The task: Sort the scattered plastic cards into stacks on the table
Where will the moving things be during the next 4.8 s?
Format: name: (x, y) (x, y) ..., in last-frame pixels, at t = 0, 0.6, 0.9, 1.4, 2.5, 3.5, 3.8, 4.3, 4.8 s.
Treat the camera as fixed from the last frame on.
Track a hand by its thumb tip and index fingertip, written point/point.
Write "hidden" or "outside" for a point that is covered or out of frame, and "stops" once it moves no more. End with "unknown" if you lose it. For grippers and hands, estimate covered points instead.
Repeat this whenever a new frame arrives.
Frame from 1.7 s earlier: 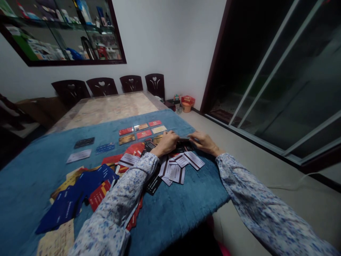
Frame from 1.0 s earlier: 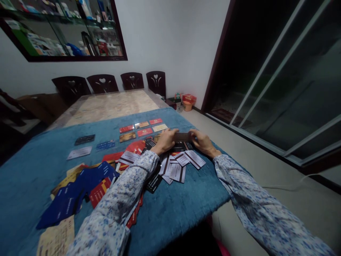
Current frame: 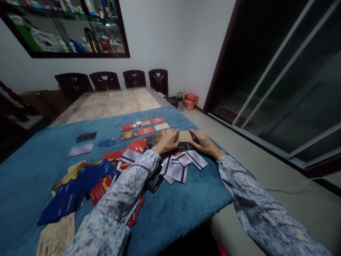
beige card: (185, 136) (184, 136) (182, 135) (173, 126) (161, 124) stops
left hand: (178, 141)/(180, 136) (176, 142)/(178, 137) (175, 140)/(175, 137) (168, 133)/(167, 129) (157, 131)/(156, 129) stops
right hand: (189, 141)/(186, 130) (189, 142)/(186, 133) (188, 140)/(184, 132) (179, 132)/(177, 126) (168, 128)/(165, 124) (167, 129)/(165, 128) (167, 128)/(164, 127) (166, 128)/(165, 128) (167, 131)/(165, 127)

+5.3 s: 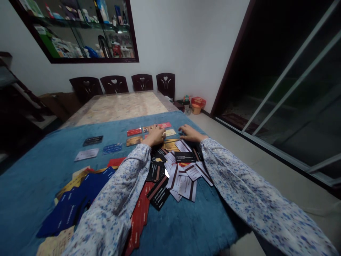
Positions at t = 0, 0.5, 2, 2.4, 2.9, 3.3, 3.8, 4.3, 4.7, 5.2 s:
black card with white text: (184, 156) (184, 156) (186, 156) (186, 156) (185, 156) (183, 155) (183, 151) (183, 149) (183, 146) (185, 149)
left hand: (164, 135)/(165, 133) (165, 141)/(169, 135) (180, 164)/(182, 159) (178, 163)/(179, 159) (177, 159)/(178, 160) (175, 154)/(178, 156) (172, 152)/(178, 151) (172, 150)/(176, 152) (173, 153)/(176, 154) (176, 149)/(180, 144)
right hand: (180, 137)/(178, 132) (186, 140)/(183, 136) (188, 161)/(184, 155) (188, 161)/(183, 155) (188, 160)/(185, 156) (188, 154)/(186, 155) (190, 153)/(186, 153) (191, 150)/(190, 152) (189, 145)/(188, 144) (187, 145)/(183, 144)

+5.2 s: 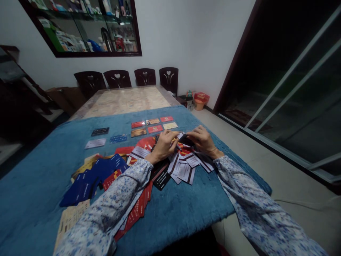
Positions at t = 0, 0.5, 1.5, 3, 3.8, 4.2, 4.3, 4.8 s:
black card with white text: (185, 139) (184, 142) (180, 139) (177, 142) (154, 145) (139, 143) (136, 143) (125, 142)
left hand: (177, 140)/(181, 136) (177, 143)/(181, 140) (170, 145)/(175, 135) (170, 147)/(172, 143) (146, 152)/(151, 145) (130, 152)/(135, 144) (127, 151)/(131, 144) (115, 149)/(120, 141)
right hand: (188, 136)/(183, 135) (183, 139)/(181, 140) (187, 141)/(181, 135) (184, 147)/(178, 137) (162, 150)/(157, 142) (146, 149)/(144, 141) (143, 149)/(141, 141) (132, 146)/(130, 137)

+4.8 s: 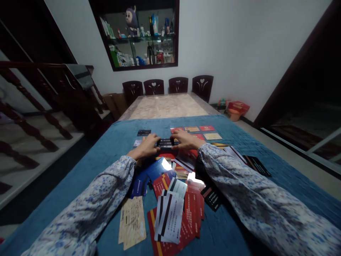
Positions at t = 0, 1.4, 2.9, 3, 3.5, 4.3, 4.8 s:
black card with white text: (166, 144) (145, 134) (144, 132) stops
left hand: (158, 149)/(161, 142) (139, 137)/(143, 132) (138, 137)/(141, 136) (138, 137)/(141, 136) (138, 137)/(141, 134) (148, 134)/(149, 134) (164, 137)/(165, 138)
right hand: (172, 149)/(170, 140) (151, 137)/(151, 133) (151, 136)/(148, 134) (151, 136)/(148, 134) (150, 136)/(147, 133) (157, 133)/(154, 133) (174, 136)/(171, 136)

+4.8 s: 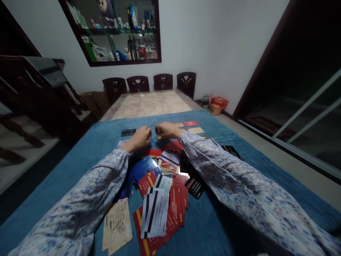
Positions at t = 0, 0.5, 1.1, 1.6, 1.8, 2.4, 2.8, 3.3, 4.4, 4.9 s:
black card with white text: (232, 151) hidden hidden (230, 150) (230, 151) (229, 148) (228, 147) (226, 147) (221, 145) (220, 143)
left hand: (150, 136)/(150, 137) (169, 141)/(171, 142) (190, 146)/(192, 147) (209, 149)/(212, 150) (213, 149)/(217, 150) (213, 150)/(215, 153) (212, 150)/(214, 153) (212, 149)/(216, 148) (208, 143)/(211, 146) (205, 142)/(213, 138)
right hand: (159, 134)/(156, 134) (183, 138)/(179, 138) (216, 141)/(211, 142) (229, 148)/(227, 149) (228, 150)/(228, 150) (223, 153)/(221, 145) (223, 152)/(220, 145) (220, 153)/(214, 145) (225, 145)/(220, 147) (226, 145)/(219, 140)

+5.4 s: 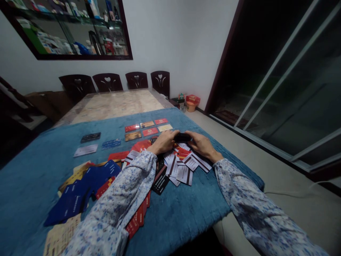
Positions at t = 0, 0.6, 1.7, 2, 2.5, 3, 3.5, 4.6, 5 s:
black card with white text: (182, 137) (182, 137) (181, 138) (176, 137) (156, 138) (133, 139) (116, 141) (94, 140) (94, 140)
left hand: (172, 141)/(179, 135) (172, 143)/(179, 133) (174, 142)/(177, 135) (171, 143)/(171, 136) (149, 145)/(151, 137) (124, 148)/(128, 140) (108, 149)/(112, 141) (84, 148)/(91, 142) (86, 147)/(92, 141)
right hand: (189, 142)/(183, 134) (187, 143)/(182, 132) (186, 142)/(183, 131) (182, 142)/(178, 133) (163, 143)/(159, 136) (140, 145)/(137, 138) (125, 145)/(123, 139) (101, 144)/(102, 139) (102, 143)/(103, 138)

